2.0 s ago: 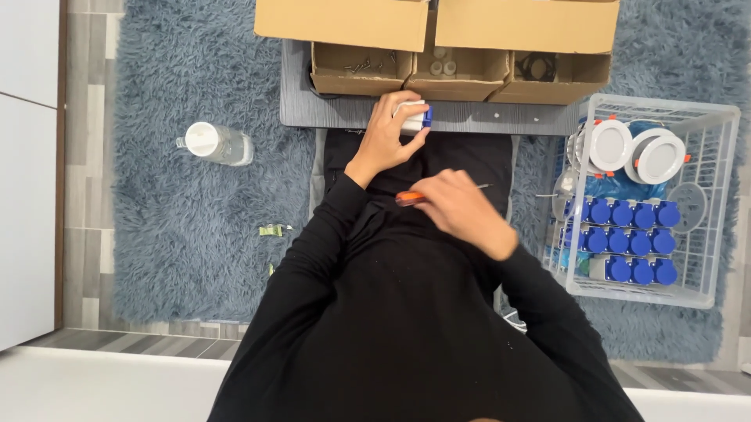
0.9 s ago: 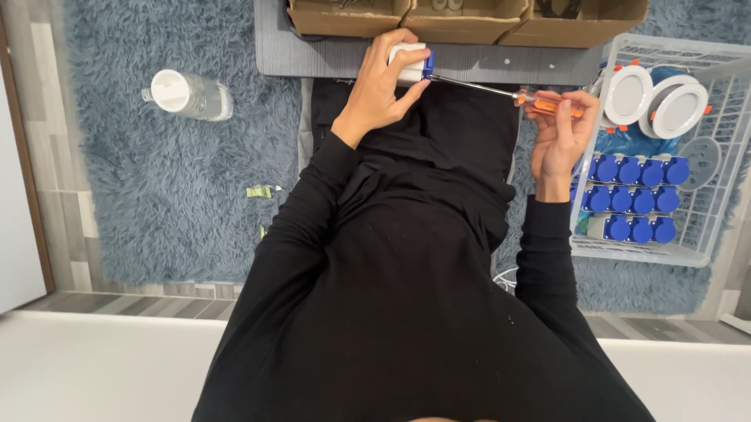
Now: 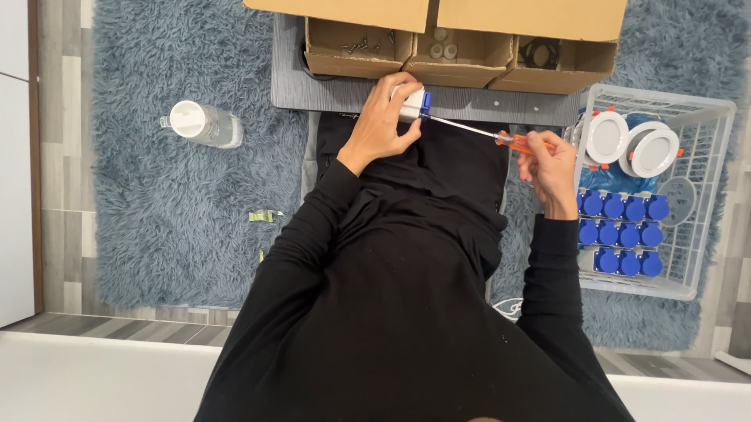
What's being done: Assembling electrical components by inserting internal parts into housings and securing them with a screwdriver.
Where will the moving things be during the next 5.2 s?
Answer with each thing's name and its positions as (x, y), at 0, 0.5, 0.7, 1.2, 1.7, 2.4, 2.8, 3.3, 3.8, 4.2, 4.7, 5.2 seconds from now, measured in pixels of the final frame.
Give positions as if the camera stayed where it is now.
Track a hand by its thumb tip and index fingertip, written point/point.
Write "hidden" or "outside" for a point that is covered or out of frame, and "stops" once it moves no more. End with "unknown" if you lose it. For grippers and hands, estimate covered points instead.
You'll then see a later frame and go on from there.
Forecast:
right hand: (534, 134)/(528, 142) (528, 137)/(515, 127) (526, 137)/(519, 129) (530, 133)/(516, 130) (524, 144)/(527, 127) (532, 130)/(517, 129) (523, 147)/(531, 131) (527, 143)/(535, 128) (532, 134)/(534, 126) (539, 123)/(529, 130) (538, 132)/(528, 124) (530, 137)/(540, 123)

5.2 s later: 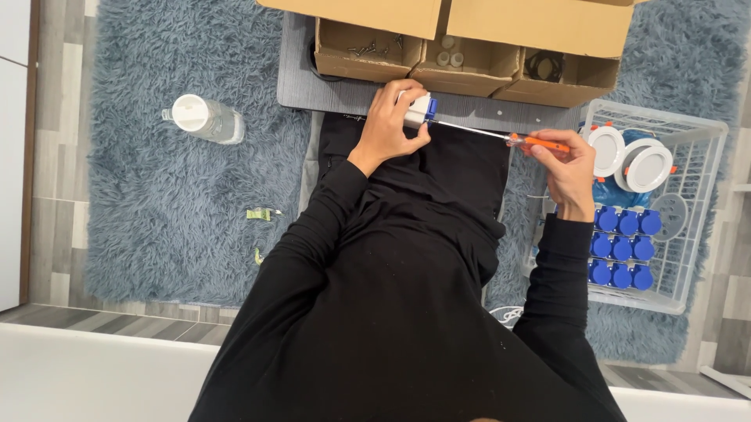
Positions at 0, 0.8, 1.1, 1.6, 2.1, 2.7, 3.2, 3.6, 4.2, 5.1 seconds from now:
orange-handled screwdriver: (510, 138) (511, 141) (515, 143) (523, 142) (529, 139) (529, 139) (518, 148) (512, 146) stops
left hand: (427, 125)/(427, 92) (429, 123)/(428, 91) (432, 121)/(427, 89) (437, 110)/(442, 104) (387, 61)/(376, 71) (429, 125)/(435, 91) (424, 133)/(438, 117) (437, 129)/(432, 123) (437, 125)/(429, 123) (438, 119)/(431, 118)
right hand: (533, 146)/(543, 132) (534, 149)/(541, 137) (536, 153)/(543, 141) (549, 154)/(554, 143) (555, 154)/(561, 142) (570, 144)/(563, 138) (561, 149)/(553, 144) (553, 147)/(546, 141) (553, 146)/(547, 141) (535, 150)/(529, 139)

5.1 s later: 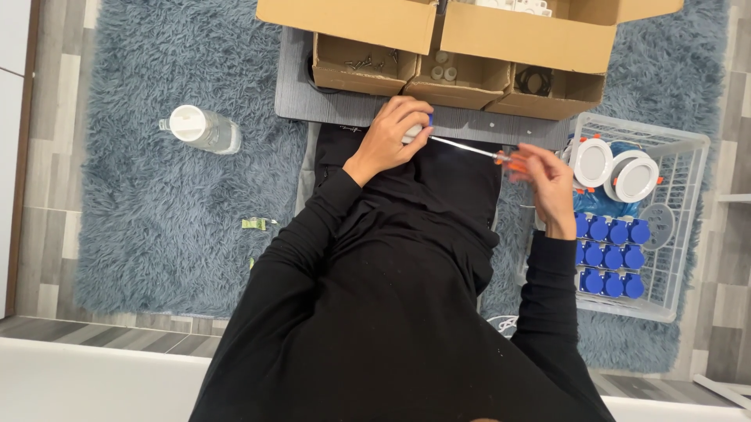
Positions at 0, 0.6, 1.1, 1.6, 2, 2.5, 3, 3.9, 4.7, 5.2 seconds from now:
left hand: (434, 127)/(427, 127) (433, 126)/(427, 126) (433, 126)/(427, 127) (432, 130)/(429, 127) (427, 137)/(428, 126) (423, 140)/(428, 126) (424, 140)/(429, 126) (423, 140)/(427, 126) (425, 140)/(427, 127) (431, 134)/(434, 123)
right hand: (527, 159)/(522, 148) (529, 161)/(522, 153) (522, 167)/(530, 151) (524, 164)/(530, 151) (537, 156)/(522, 154) (527, 162)/(524, 153) (525, 163)/(532, 150) (533, 154)/(524, 151) (527, 164)/(526, 156) (532, 169)/(538, 160)

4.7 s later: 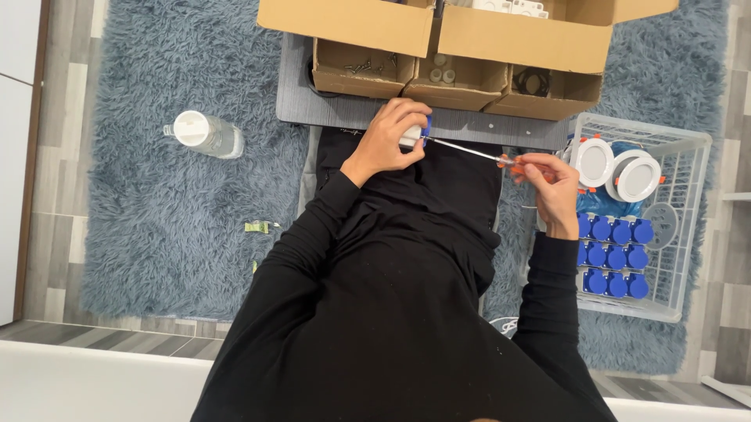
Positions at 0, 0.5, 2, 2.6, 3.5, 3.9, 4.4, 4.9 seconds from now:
orange-handled screwdriver: (502, 161) (512, 159) (521, 142) (515, 151) (507, 156) (501, 160) stops
left hand: (423, 140)/(425, 127) (429, 134)/(431, 124) (427, 143)/(421, 103) (426, 139)/(432, 112) (427, 137)/(426, 132) stops
right hand: (526, 164)/(525, 155) (531, 169)/(536, 160) (554, 158)/(553, 143) (557, 159)/(549, 149) (547, 160)/(539, 152) (538, 156)/(523, 156) (524, 166)/(527, 158) (527, 162)/(522, 157)

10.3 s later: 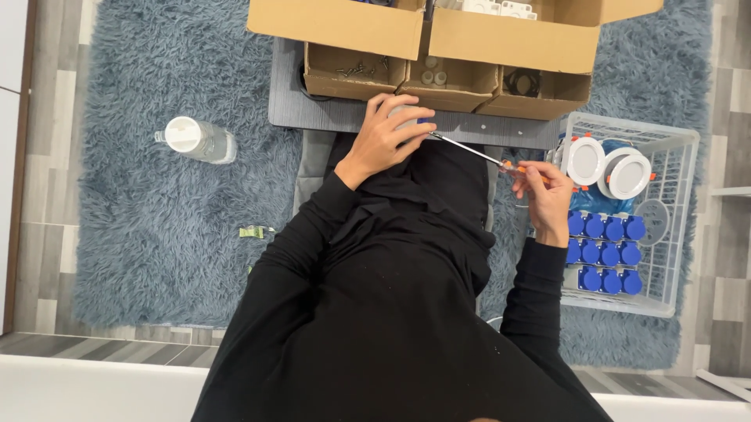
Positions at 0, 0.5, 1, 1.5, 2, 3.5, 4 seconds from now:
left hand: (427, 129)/(433, 127) (385, 86)/(390, 82) (395, 108)/(392, 101) (417, 141)/(420, 105) (416, 144)/(425, 128) (423, 143)/(425, 138) (418, 142)/(424, 138)
right hand: (530, 166)/(522, 161) (532, 166)/(524, 162) (533, 167)/(526, 159) (538, 165)/(530, 156) (536, 165)/(525, 161) (525, 157)/(513, 158) (509, 170)/(514, 152)

